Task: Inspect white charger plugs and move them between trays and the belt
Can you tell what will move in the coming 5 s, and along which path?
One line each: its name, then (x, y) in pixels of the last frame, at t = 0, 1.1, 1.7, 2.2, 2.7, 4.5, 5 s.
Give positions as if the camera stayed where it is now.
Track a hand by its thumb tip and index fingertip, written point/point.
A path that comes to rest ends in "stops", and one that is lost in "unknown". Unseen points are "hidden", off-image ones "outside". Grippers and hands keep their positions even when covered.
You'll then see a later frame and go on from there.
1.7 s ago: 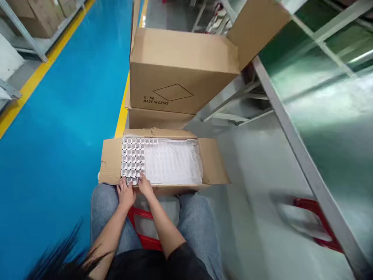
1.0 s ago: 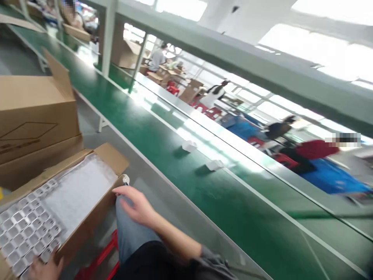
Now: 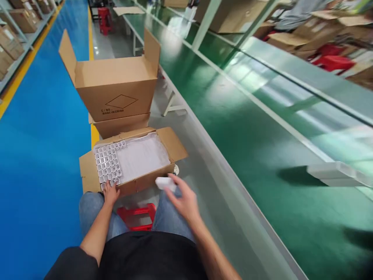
small bunch of white charger plugs: (338, 174) (338, 174) (338, 174) (330, 165) (175, 130) hidden hidden
small bunch of white charger plugs: hidden outside outside (369, 179) (183, 122) hidden hidden
right hand: (167, 189)/(168, 176) (150, 176)/(147, 168) outside (366, 160)/outside (178, 128)/(182, 113) (169, 129)/(167, 124) (263, 207)/(248, 182)

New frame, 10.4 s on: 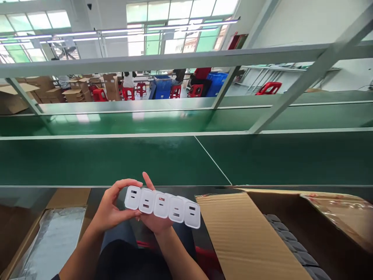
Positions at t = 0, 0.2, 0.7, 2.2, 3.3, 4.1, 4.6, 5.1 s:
row of five white charger plugs: (162, 205) (158, 209) (159, 208) (156, 210) (157, 206) (157, 209) (155, 208) (130, 201)
left hand: (139, 211)/(135, 184) (136, 217)/(132, 190) (137, 218)/(132, 190) (139, 209)/(137, 193) (151, 211)/(160, 208) (161, 216)/(163, 202) (161, 216)/(162, 203) (125, 230)/(134, 230)
right hand: (170, 192)/(144, 174) (166, 196)/(140, 178) (162, 193)/(143, 180) (167, 193)/(144, 180) (170, 213)/(143, 181) unknown

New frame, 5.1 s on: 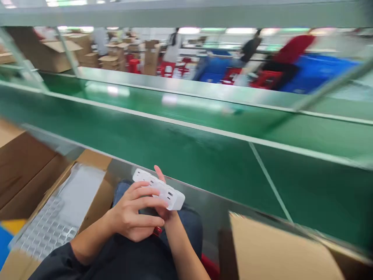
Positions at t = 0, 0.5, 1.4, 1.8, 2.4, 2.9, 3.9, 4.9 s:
row of five white charger plugs: (159, 189) (85, 205) (82, 221) (83, 211) hidden hidden hidden hidden
large cardboard carton flap: (280, 253) (280, 253) (280, 253) (280, 253) (280, 253) (280, 253) outside hidden
left hand: (152, 217)/(162, 221) (77, 244)/(74, 240) (62, 248)/(49, 254) (83, 213)/(81, 209) unknown
right hand: (153, 182)/(150, 168) (88, 209)/(88, 190) (76, 231)/(81, 211) (79, 217)/(81, 210) (219, 212)/(209, 191) outside outside outside

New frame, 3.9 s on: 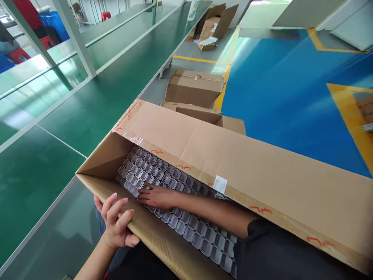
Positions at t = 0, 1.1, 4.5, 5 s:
large cardboard carton flap: (149, 233) (139, 275) outside outside
left hand: (136, 243)/(133, 213) outside/(52, 230) unknown
right hand: (155, 207)/(139, 202) (115, 251)/(89, 195) unknown

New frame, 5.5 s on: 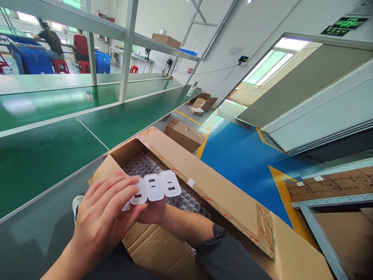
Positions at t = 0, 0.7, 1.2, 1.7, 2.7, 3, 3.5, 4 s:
row of five white charger plugs: (145, 190) (141, 184) (135, 189) hidden hidden outside outside outside
left hand: (140, 200)/(139, 189) (138, 193)/(137, 182) (123, 204)/(124, 189) outside outside outside outside outside

